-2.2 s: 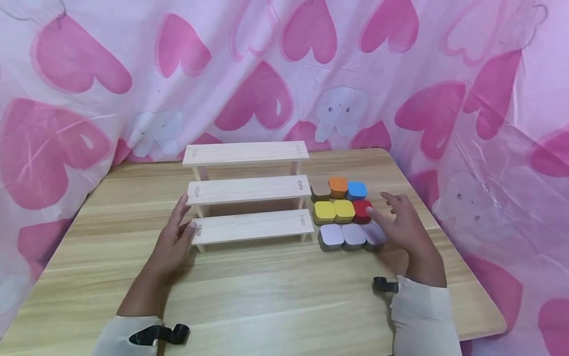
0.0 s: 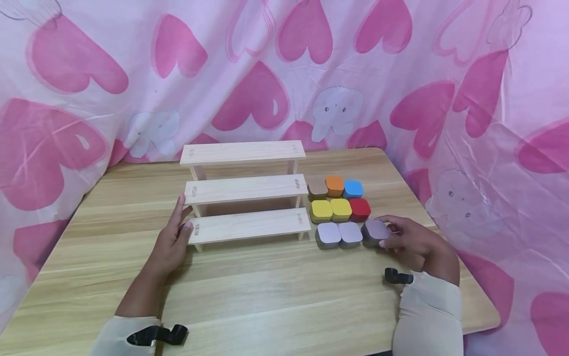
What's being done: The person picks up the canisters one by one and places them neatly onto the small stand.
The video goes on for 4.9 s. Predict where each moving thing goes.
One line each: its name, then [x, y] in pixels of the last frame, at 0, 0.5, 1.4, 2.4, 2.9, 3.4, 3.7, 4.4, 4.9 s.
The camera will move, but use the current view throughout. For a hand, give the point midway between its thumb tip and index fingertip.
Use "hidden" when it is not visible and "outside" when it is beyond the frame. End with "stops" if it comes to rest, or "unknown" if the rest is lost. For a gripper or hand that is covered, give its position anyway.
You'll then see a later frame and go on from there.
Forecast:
lavender square canister: [375, 233] [380, 226] [345, 193] [280, 174] [248, 164] [220, 150] [210, 143] [201, 146] [201, 146]
right hand: [378, 235] [382, 230] [346, 197] [280, 174] [247, 163] [220, 152] [210, 145] [202, 149] [202, 151]

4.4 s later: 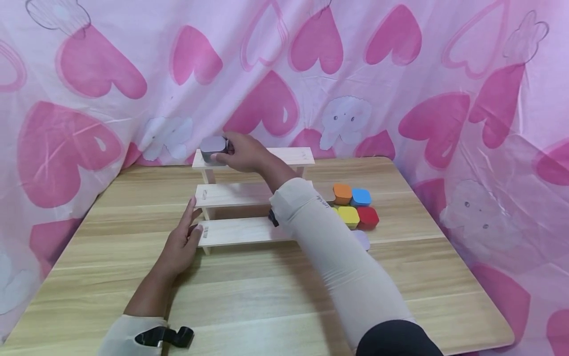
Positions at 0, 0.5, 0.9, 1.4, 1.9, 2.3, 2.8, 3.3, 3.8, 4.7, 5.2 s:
right hand: [214, 152] [214, 154] [213, 154] [216, 145] [234, 151] [269, 177] [292, 215] [323, 226] [347, 234] [357, 246] [360, 248]

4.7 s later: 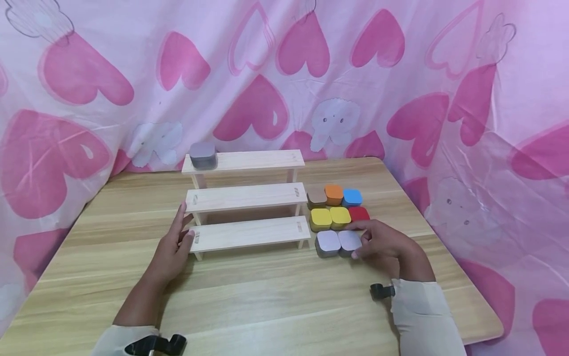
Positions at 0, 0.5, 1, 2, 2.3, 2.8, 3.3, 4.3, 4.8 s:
lavender square canister: [349, 243] [352, 243] [357, 238] [328, 196] [306, 189] [280, 164] [256, 151] [246, 153] [245, 154]
right hand: [349, 245] [352, 246] [360, 239] [331, 196] [308, 186] [279, 165] [254, 152] [246, 151] [245, 148]

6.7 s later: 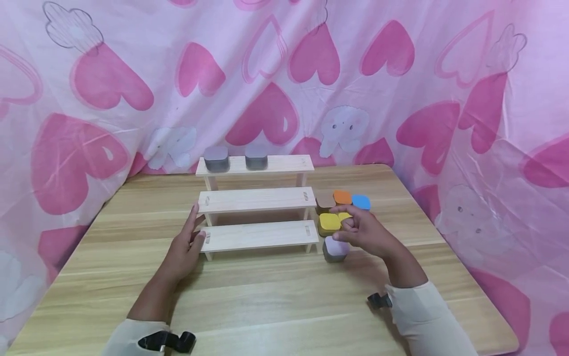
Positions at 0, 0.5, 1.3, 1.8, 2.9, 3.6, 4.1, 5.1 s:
lavender square canister: [335, 249] [335, 249] [336, 248] [336, 249] [338, 243] [337, 228] [330, 209] [306, 177]
right hand: [332, 225] [342, 245] [341, 249] [340, 252] [344, 243] [342, 227] [335, 208] [309, 171]

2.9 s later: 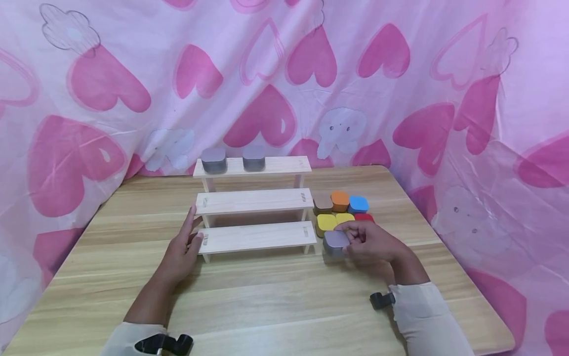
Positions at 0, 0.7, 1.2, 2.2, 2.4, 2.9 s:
lavender square canister: [336, 244] [335, 228] [328, 210] [304, 178] [297, 169] [293, 157]
right hand: [342, 244] [340, 228] [333, 209] [307, 172] [301, 165] [296, 153]

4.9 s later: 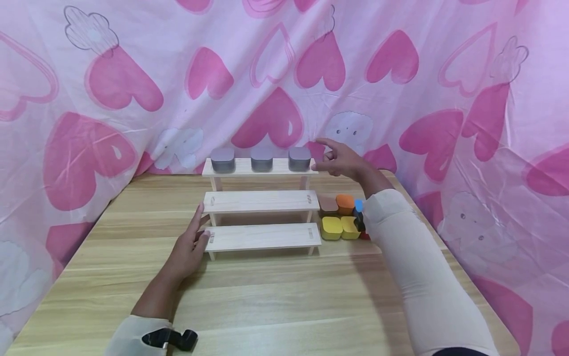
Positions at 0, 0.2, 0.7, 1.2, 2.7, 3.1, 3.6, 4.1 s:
right hand: [313, 152] [323, 155] [337, 172] [352, 189] [376, 223] [374, 226] stops

